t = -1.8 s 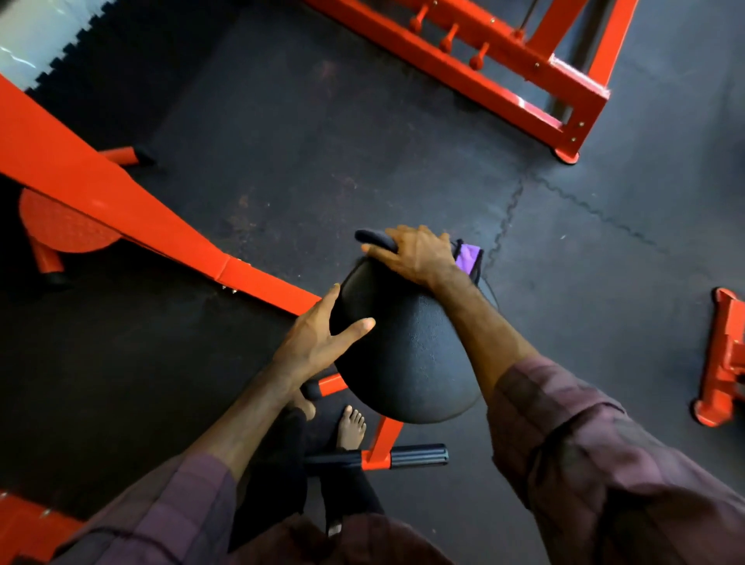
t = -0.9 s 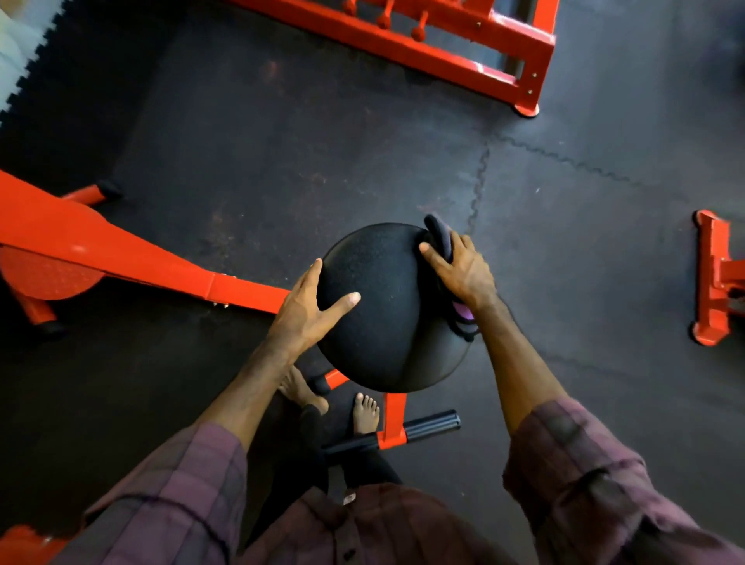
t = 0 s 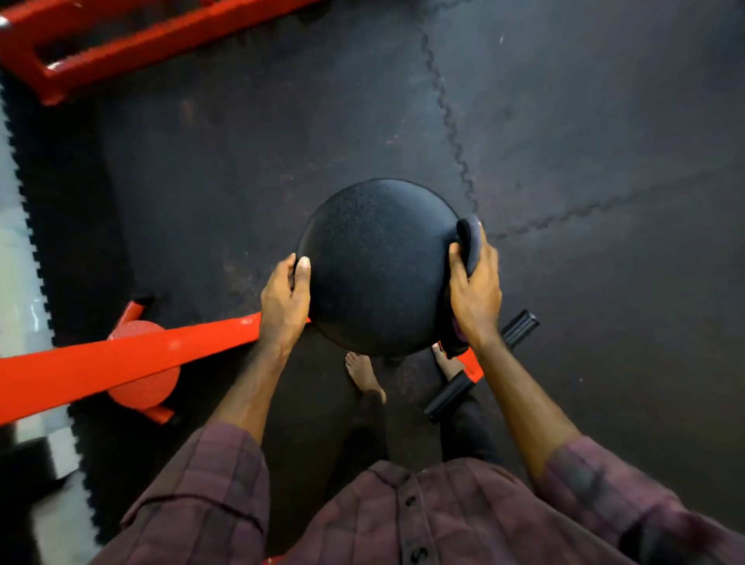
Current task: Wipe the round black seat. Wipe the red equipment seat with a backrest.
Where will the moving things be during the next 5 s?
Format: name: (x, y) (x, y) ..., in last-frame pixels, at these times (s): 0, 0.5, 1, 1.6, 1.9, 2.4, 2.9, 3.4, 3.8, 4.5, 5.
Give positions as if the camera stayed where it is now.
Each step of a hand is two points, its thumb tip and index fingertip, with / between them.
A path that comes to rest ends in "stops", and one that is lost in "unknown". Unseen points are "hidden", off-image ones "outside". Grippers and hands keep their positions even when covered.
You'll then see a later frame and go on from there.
dark gray cloth with purple band: (462, 280) (447, 325) (442, 329) (448, 323) (407, 354) (411, 375) outside outside hidden outside outside
round black swivel seat: (383, 267) (382, 273) (382, 278) (381, 277) (378, 277) (375, 281) (396, 322) hidden hidden hidden hidden
left hand: (305, 263)/(298, 258) (297, 261)/(304, 275) (299, 272)/(304, 286) (308, 275)/(296, 258) (307, 293)/(299, 279) (307, 286)/(296, 272) (606, 207)/(610, 172) outside unknown
right hand: (452, 247)/(471, 224) (458, 289)/(483, 280) (450, 301)/(481, 293) (464, 297)/(489, 292) (423, 336)/(455, 333) (435, 355)/(453, 342) outside unknown

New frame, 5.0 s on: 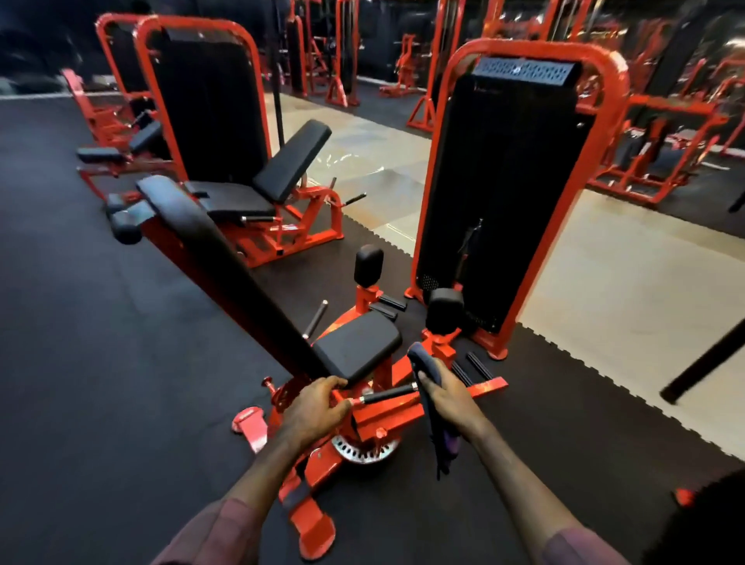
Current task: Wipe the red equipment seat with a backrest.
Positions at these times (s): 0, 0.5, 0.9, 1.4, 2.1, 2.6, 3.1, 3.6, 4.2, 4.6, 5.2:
dark gray cloth with purple band: (433, 405) (411, 332) (382, 331) (384, 334) (379, 321) (377, 323) (373, 325) (371, 327) (363, 325) (358, 326) (334, 335)
left hand: (352, 403)/(347, 386) (360, 354)/(342, 348) (360, 354)/(328, 354) (360, 360)/(331, 367) stops
right hand: (417, 376)/(411, 355) (401, 324)/(399, 311) (376, 342)/(371, 325) (384, 351)/(372, 332) (369, 330)/(364, 313) (371, 335)/(361, 318) (368, 341)/(357, 324) (370, 342)/(355, 326) (355, 338)/(344, 320) (354, 339)/(339, 326) (328, 350)/(313, 337)

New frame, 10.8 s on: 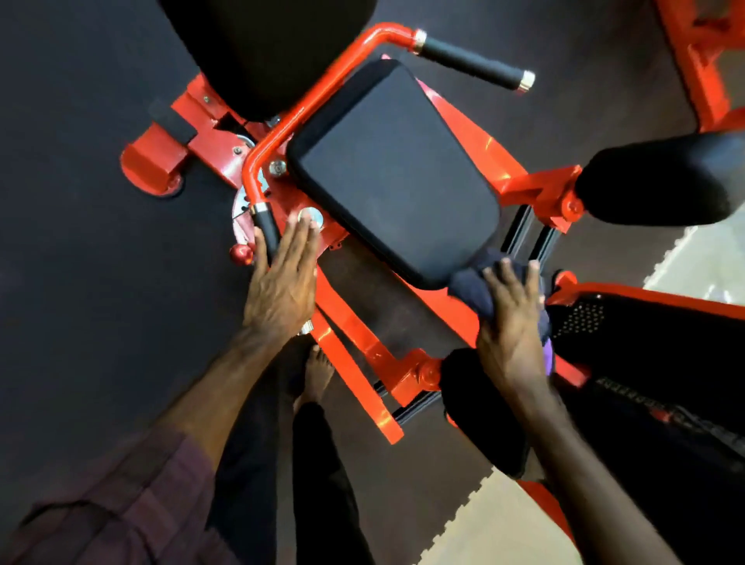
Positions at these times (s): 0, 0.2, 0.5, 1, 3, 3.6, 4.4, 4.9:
dark gray cloth with purple band: hidden (451, 304) (429, 286) (488, 250) (382, 103) (369, 124) hidden hidden

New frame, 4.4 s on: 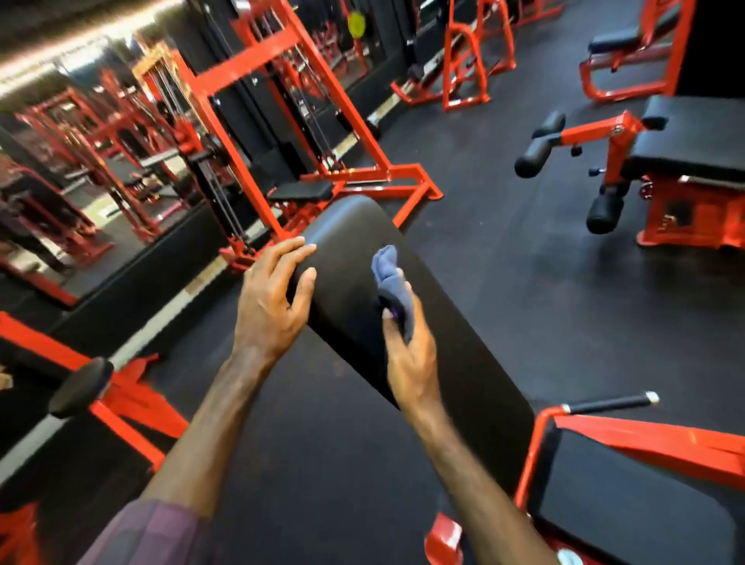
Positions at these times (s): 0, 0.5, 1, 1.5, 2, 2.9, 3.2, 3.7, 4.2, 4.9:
dark gray cloth with purple band: (393, 291) (335, 278) (346, 284) (377, 286) (379, 241) (406, 266) (410, 290) (412, 312) (398, 329) (393, 351)
left hand: (309, 271)/(310, 248) (309, 230)/(323, 212) (317, 229)/(327, 206) (325, 232)/(333, 204) (323, 232)/(334, 204) (326, 230)/(335, 200) (325, 231)/(334, 199) (325, 230)/(334, 200) (326, 233)/(333, 205) (337, 257)/(338, 228)
right hand: (385, 310)/(396, 279) (296, 277)/(321, 234) (323, 285)/(345, 249) (353, 271)/(374, 237) (352, 222)/(377, 195) (381, 241)/(404, 217) (385, 285)/(403, 252) (383, 299)/(405, 266) (369, 316)/(391, 284) (374, 368)/(389, 322)

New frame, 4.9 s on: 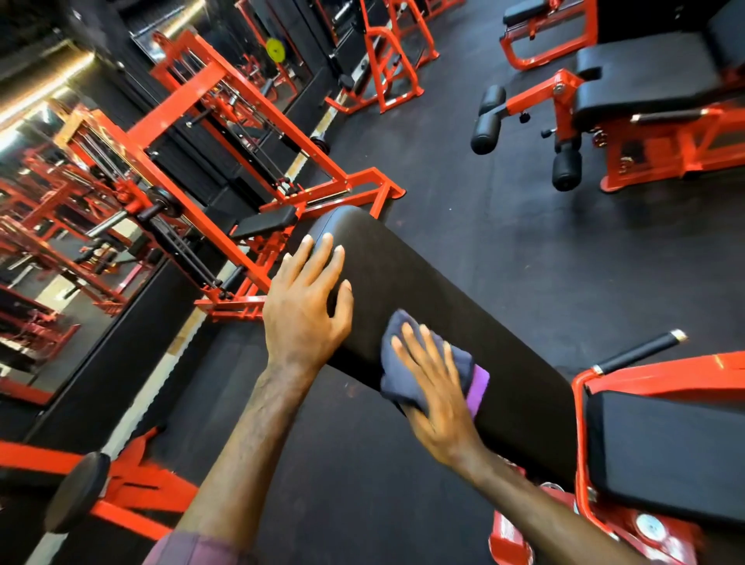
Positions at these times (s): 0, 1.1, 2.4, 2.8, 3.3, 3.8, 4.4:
dark gray cloth with purple band: (428, 367) (464, 321) (493, 345) (498, 351) (489, 355) (481, 379) (514, 407)
left hand: (341, 281)/(333, 248) (342, 280)/(337, 255) (343, 282)/(341, 259) (355, 294)/(358, 278) (394, 335)/(405, 326) (424, 351)/(435, 338) (470, 389)/(475, 374)
right hand: (411, 391)/(414, 336) (436, 304)/(453, 280) (470, 328)/(489, 307) (475, 331)/(493, 313) (468, 341)/(486, 317) (454, 394)/(464, 354) (490, 405)/(494, 369)

